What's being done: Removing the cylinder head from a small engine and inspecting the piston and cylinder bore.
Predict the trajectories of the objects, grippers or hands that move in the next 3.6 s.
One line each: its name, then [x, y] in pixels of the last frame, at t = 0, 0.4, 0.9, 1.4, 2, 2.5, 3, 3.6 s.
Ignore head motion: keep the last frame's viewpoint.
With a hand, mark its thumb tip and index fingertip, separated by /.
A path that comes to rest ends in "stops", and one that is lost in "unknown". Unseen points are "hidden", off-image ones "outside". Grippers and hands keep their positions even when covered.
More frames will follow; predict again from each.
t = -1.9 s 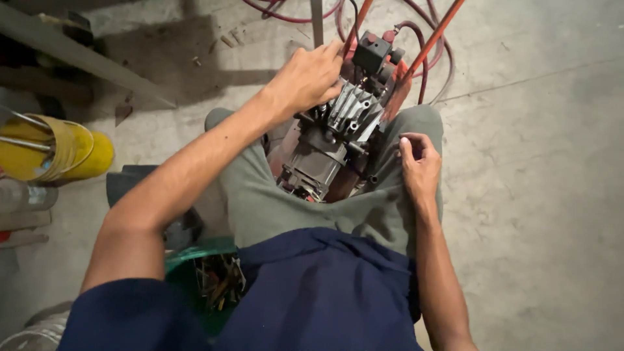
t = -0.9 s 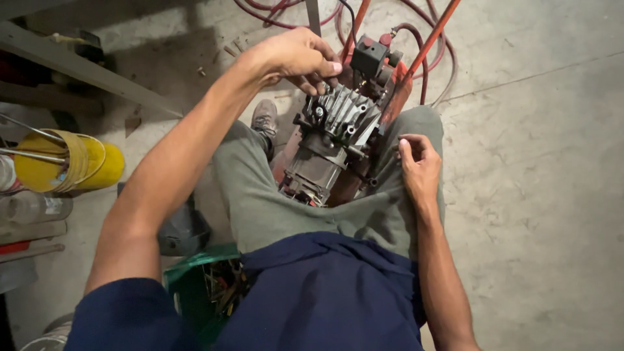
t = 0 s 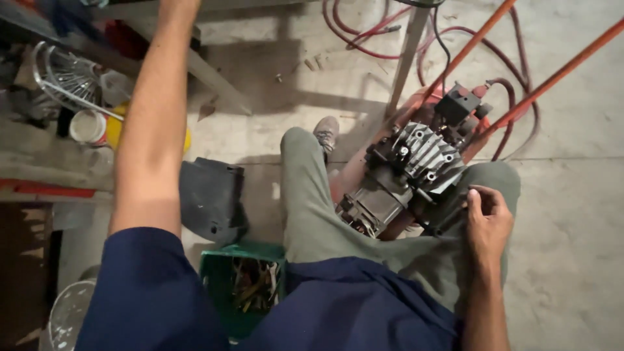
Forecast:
long head bolt: [403, 152] [403, 152] [403, 152] [403, 152] [416, 142] [418, 141] [416, 142] hidden
left hand: [299, 9]/[304, 2] [280, 47]/[281, 43] [267, 23]/[264, 22] [386, 148]/[386, 139] [407, 144]/[398, 141] [412, 142]/[398, 137] [410, 145]/[398, 141] [394, 135]/[392, 139]

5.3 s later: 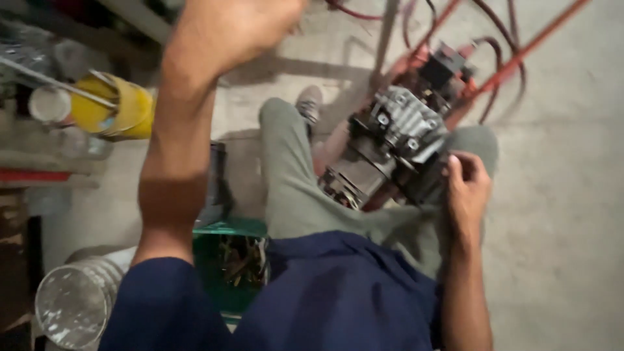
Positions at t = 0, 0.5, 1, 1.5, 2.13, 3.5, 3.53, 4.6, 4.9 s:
finned metal cylinder head: [408, 121] [408, 121] [408, 121] [409, 117] [408, 120] [439, 98] [436, 100] [396, 158] [396, 159]
right hand: [452, 161]/[451, 156] [448, 168]/[449, 163] [451, 154]/[450, 149] [403, 160]/[453, 114] [400, 158]/[446, 113] [471, 131]/[459, 119] [469, 132]/[451, 131] [441, 145]/[391, 167] [442, 146]/[392, 169]

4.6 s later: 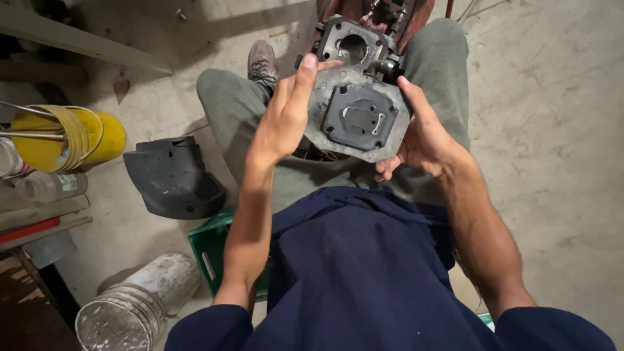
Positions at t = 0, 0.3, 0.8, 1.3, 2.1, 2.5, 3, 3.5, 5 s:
finned metal cylinder head: [358, 115] [357, 116] [368, 120] [368, 120] [367, 119] [361, 156] [361, 168] [361, 170] [453, 70]
left hand: [308, 66]/[345, 65] [306, 68]/[343, 67] [323, 85]/[344, 73] [315, 78]/[334, 83] [304, 83]/[327, 97] [302, 117]/[338, 113] [306, 129]/[343, 127] [308, 132]/[344, 131] [276, 158]/[283, 153]
right hand: [405, 81]/[361, 120] [407, 81]/[363, 122] [410, 79]/[366, 115] [421, 76]/[378, 147] [430, 77]/[380, 146] [411, 115]/[368, 132] [412, 124]/[370, 146] [409, 129]/[372, 152] [495, 71]/[462, 51]

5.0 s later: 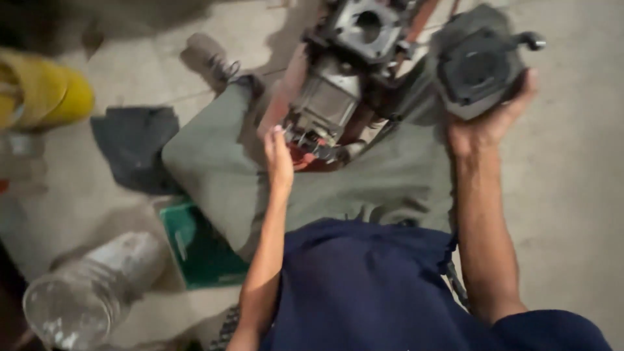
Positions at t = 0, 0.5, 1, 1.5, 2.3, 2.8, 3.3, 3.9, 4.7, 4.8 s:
finned metal cylinder head: [478, 64] [499, 70] [501, 62] [502, 66] [509, 71] [522, 72] [506, 72] [545, 85] [538, 83] [537, 84]
white cylindrical capacitor: [355, 149] [355, 149] [355, 149] [355, 149] [355, 149] [359, 142] [356, 149] [378, 119] [398, 76] [396, 64]
black motor fan: [310, 146] [325, 134] [325, 138] [334, 131] [329, 124] stops
left hand: [277, 134]/[283, 129] [271, 124]/[275, 116] [284, 132]/[281, 121] [319, 152]/[296, 136] [360, 165]/[348, 154] [377, 160]/[373, 154] [356, 157]/[345, 161] [363, 150]/[363, 148] [353, 123]/[356, 121] [355, 109]/[358, 110]
right hand: [532, 72]/[498, 45] [551, 82]/[511, 59] [555, 73]/[514, 48] [555, 76]/[514, 48] [565, 81]/[520, 52] [570, 90]/[532, 63] [564, 86]/[521, 57] [585, 108]/[555, 81] stops

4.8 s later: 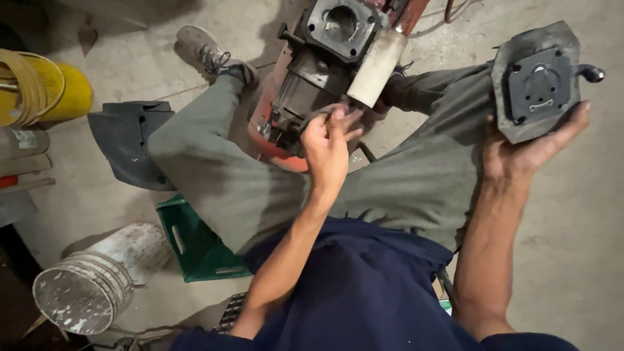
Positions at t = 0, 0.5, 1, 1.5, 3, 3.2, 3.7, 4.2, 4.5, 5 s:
finned metal cylinder head: [537, 83] [537, 81] [536, 82] [539, 81] [496, 71] [497, 70] [495, 74] [492, 71] [493, 72] [499, 65]
black motor fan: [284, 139] [284, 139] [284, 139] [284, 139] [280, 154] [281, 154] [280, 153] [280, 151] [279, 150] [285, 145]
left hand: [340, 114]/[346, 113] [331, 98]/[339, 97] [324, 96]/[349, 106] [347, 166]/[354, 160] [291, 153]/[246, 128] [292, 154]/[275, 134] [310, 156]/[265, 138] [313, 168]/[268, 140] [309, 167]/[266, 138] [287, 153]/[259, 127]
right hand: [586, 107]/[555, 78] [589, 105]/[557, 75] [588, 107]/[553, 76] [587, 109]/[557, 78] [547, 91]/[516, 59] [548, 90]/[515, 59] [544, 92]/[511, 61] [543, 90]/[509, 59] [542, 92]/[511, 61] [552, 79]/[515, 49]

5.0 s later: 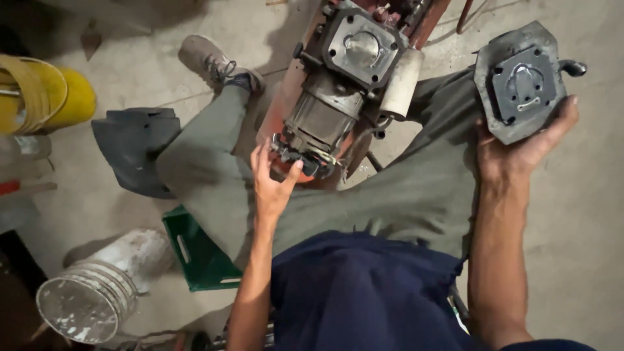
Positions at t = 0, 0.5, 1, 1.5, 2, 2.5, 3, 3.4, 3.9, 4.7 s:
black motor fan: [299, 161] [305, 164] [306, 159] [288, 126] [288, 126] [288, 126] [288, 126] [288, 126] [299, 158] [299, 161]
left hand: [300, 166]/[270, 140] [297, 165]/[287, 149] [314, 177]/[292, 153] [325, 153]/[301, 119] [381, 121]/[367, 67] [378, 119]/[367, 68] [380, 120]/[369, 66] [385, 123]/[368, 66] [284, 153]/[270, 138] [281, 162]/[278, 158]
right hand: [576, 102]/[536, 68] [580, 92]/[537, 70] [566, 89]/[528, 63] [564, 90]/[526, 67] [564, 92]/[531, 69] [564, 92]/[534, 70] [562, 94]/[526, 70] [564, 86]/[527, 59] [560, 84]/[524, 58] [560, 80]/[515, 57]

